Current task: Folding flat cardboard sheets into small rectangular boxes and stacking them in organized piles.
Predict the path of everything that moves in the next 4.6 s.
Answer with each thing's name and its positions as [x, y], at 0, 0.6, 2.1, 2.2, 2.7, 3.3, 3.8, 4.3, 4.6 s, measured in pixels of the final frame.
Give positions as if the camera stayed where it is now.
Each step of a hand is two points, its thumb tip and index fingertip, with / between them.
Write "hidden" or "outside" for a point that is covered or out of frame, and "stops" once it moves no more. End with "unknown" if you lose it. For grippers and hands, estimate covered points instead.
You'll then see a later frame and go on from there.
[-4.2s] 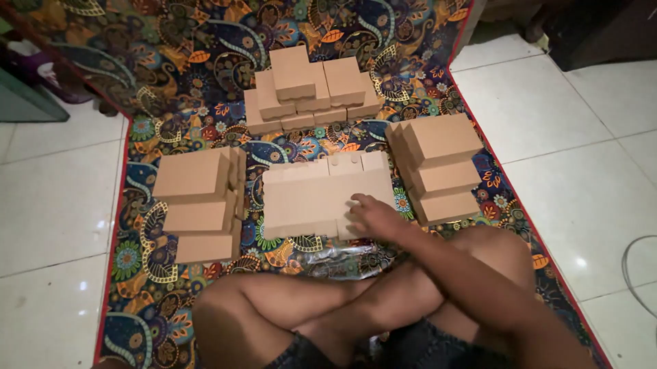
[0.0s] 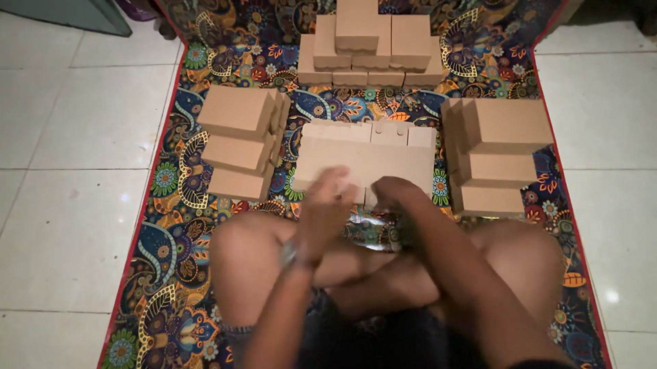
brown cardboard box blank: [364, 166] [368, 159] [364, 150] [366, 137] [380, 118] [372, 146] [359, 140] [356, 136] [359, 149]
left hand: [364, 185]/[356, 174] [344, 200]/[349, 177] [302, 142]/[300, 142] [299, 138]/[299, 138] [315, 149]/[317, 162] [341, 176]/[330, 169] [355, 173]/[353, 156] [354, 165]/[347, 152] [336, 165]/[332, 154]
right hand: [380, 208]/[383, 199] [408, 175]/[420, 170] [428, 149]/[431, 150] [432, 141]/[436, 142] [412, 165]/[411, 167] [439, 159]/[422, 157] [359, 180]/[361, 163] [364, 170]/[369, 159] [401, 157]/[388, 161]

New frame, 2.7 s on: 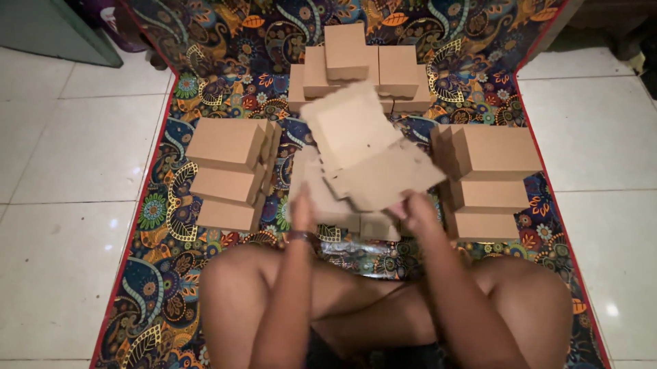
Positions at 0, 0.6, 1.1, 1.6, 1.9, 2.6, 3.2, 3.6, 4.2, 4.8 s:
brown cardboard box blank: [370, 152] [363, 178] [350, 172] [347, 168] [350, 181] [347, 197] [343, 193] [349, 220] [348, 208] [348, 205]
left hand: [306, 183]/[308, 195] [334, 206]/[322, 199] [347, 203]/[344, 186] [346, 195]/[338, 182] [328, 196]/[323, 185] [340, 206]/[329, 193] [329, 209]/[325, 186] [347, 205]/[346, 197] [333, 181]/[315, 168] [345, 183]/[338, 161]
right hand: [403, 195]/[403, 197] [430, 190]/[413, 186] [351, 211]/[353, 194] [356, 201]/[360, 189] [392, 187]/[380, 191] [357, 211]/[362, 198] [364, 203]/[376, 189] [369, 206]/[366, 196] [375, 189]/[389, 175] [355, 182]/[361, 165]

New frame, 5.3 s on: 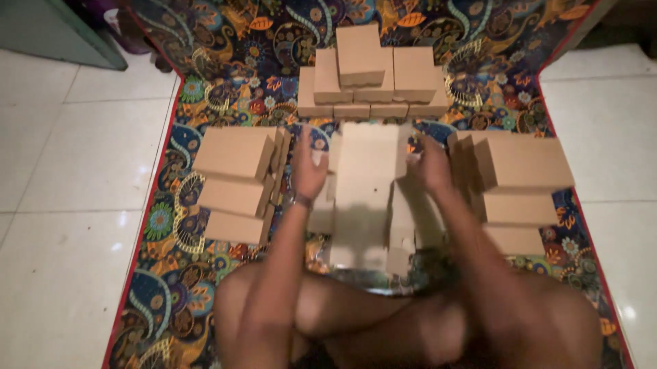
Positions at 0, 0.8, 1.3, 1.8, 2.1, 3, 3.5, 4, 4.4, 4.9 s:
brown cardboard box blank: [368, 195] [366, 189] [368, 182] [371, 187] [371, 188] [367, 194] [362, 199] [366, 193] [359, 201] [357, 205]
left hand: [327, 160]/[312, 129] [343, 237]/[338, 231] [344, 217]/[350, 194] [350, 241]/[351, 202] [349, 228]/[353, 205] [354, 205]/[349, 179] [357, 232]/[358, 205] [340, 193]/[316, 190] [328, 211]/[316, 202] [331, 211]/[319, 202]
right hand: [409, 164]/[412, 147] [393, 244]/[393, 234] [393, 216]/[378, 201] [387, 254]/[377, 208] [388, 253]/[381, 216] [388, 225]/[378, 214] [379, 210]/[382, 194] [344, 218]/[342, 211] [408, 202]/[418, 195] [403, 211]/[395, 183]

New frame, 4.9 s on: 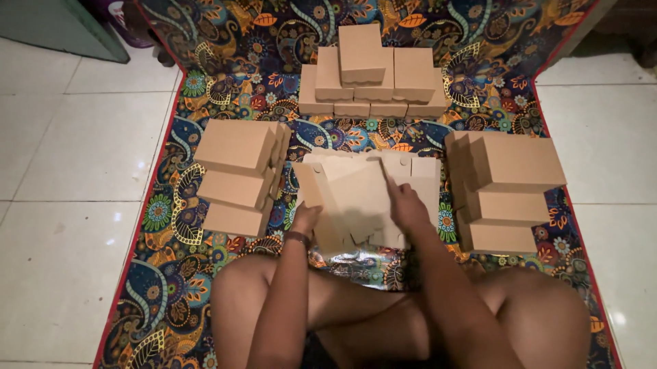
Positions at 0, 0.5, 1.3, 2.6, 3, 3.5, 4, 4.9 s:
brown cardboard box blank: [351, 203] [356, 207] [359, 207] [336, 209] [337, 208] [350, 196] [386, 187] [364, 184]
left hand: [325, 208]/[313, 200] [325, 212]/[322, 201] [326, 210]/[325, 201] [334, 214]/[332, 216] [331, 211]/[325, 212] [338, 212]/[341, 209] [349, 211]/[351, 221] [339, 212]/[335, 211]
right hand: [396, 208]/[388, 180] [392, 183]/[389, 170] [392, 203]/[397, 192] [337, 212]/[345, 191] [347, 217]/[356, 190] [387, 181]/[386, 176] [367, 205]/[376, 191] [354, 240]/[357, 240]

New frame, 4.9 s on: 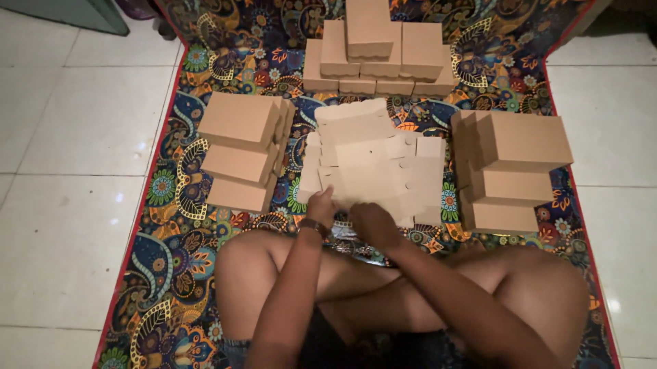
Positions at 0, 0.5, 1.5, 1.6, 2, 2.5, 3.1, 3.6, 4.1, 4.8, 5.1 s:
left hand: [338, 192]/[335, 191] [351, 199]/[352, 200] [360, 199]/[349, 197] [360, 197]/[347, 194] [346, 198]/[340, 187] [376, 202]/[365, 190] [362, 192]/[365, 187] [366, 191]/[366, 184] [359, 192]/[363, 180] [338, 171]/[309, 158] [367, 186]/[360, 173]
right hand: [353, 218]/[356, 219] [356, 198]/[354, 200] [359, 194]/[352, 192] [359, 194]/[350, 193] [372, 190]/[378, 181] [380, 190]/[388, 191] [370, 189]/[372, 191] [368, 189]/[372, 194] [372, 189]/[371, 190] [368, 201]/[373, 202] [389, 179]/[392, 180]

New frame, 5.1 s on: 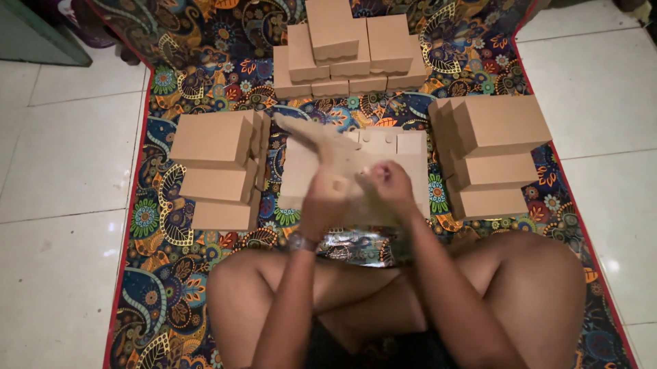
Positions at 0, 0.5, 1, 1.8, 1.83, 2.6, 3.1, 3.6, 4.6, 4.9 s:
brown cardboard box blank: [341, 169] [378, 172] [378, 184] [376, 177] [376, 177] [368, 169] [327, 158] [323, 176] stops
left hand: [348, 188]/[340, 175] [363, 199]/[357, 194] [342, 187]/[343, 188] [341, 191]/[341, 190] [341, 190]/[342, 190] [340, 190]/[344, 195] [312, 187]/[315, 187] [330, 169]/[334, 177] [346, 187]/[346, 179] [346, 187]/[345, 180]
right hand: [371, 177]/[375, 177] [375, 167]/[376, 166] [353, 186]/[351, 188] [350, 185]/[346, 186] [350, 186]/[347, 184] [341, 194]/[341, 197] [356, 173]/[372, 170] [336, 186]/[356, 174] [359, 185]/[360, 189] [355, 188]/[359, 191]

